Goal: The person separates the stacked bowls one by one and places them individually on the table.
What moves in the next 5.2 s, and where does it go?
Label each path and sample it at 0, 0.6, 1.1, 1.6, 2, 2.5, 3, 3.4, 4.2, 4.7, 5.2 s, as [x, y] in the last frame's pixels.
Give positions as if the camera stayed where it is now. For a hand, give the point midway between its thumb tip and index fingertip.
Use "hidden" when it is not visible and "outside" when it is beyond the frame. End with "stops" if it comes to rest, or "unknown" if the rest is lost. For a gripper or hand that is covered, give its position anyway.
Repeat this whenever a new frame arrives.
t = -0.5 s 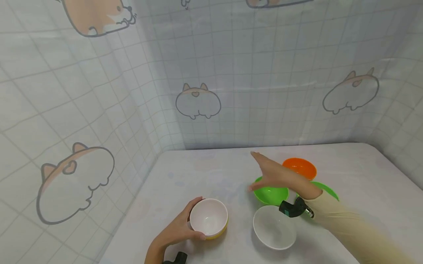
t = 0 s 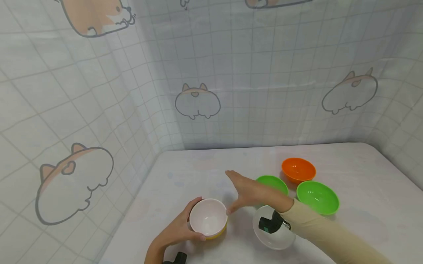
white plastic bowl: [208, 218] [208, 218] [207, 217] [207, 217] [206, 216] [206, 215] [209, 210] [217, 205] [244, 203] [259, 205] [276, 205]
right hand: [220, 192] [207, 213] [203, 218] [201, 218] [201, 218] [201, 216] [205, 210] [214, 206] [240, 204] [255, 207] [273, 205]

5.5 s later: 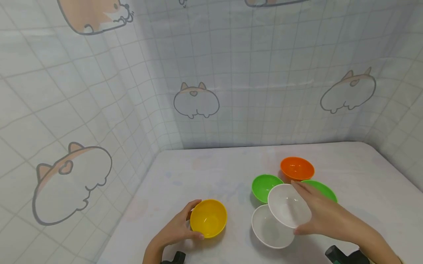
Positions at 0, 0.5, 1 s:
white plastic bowl: [290, 206] [316, 216] [326, 228]
right hand: [284, 206] [316, 219] [326, 231]

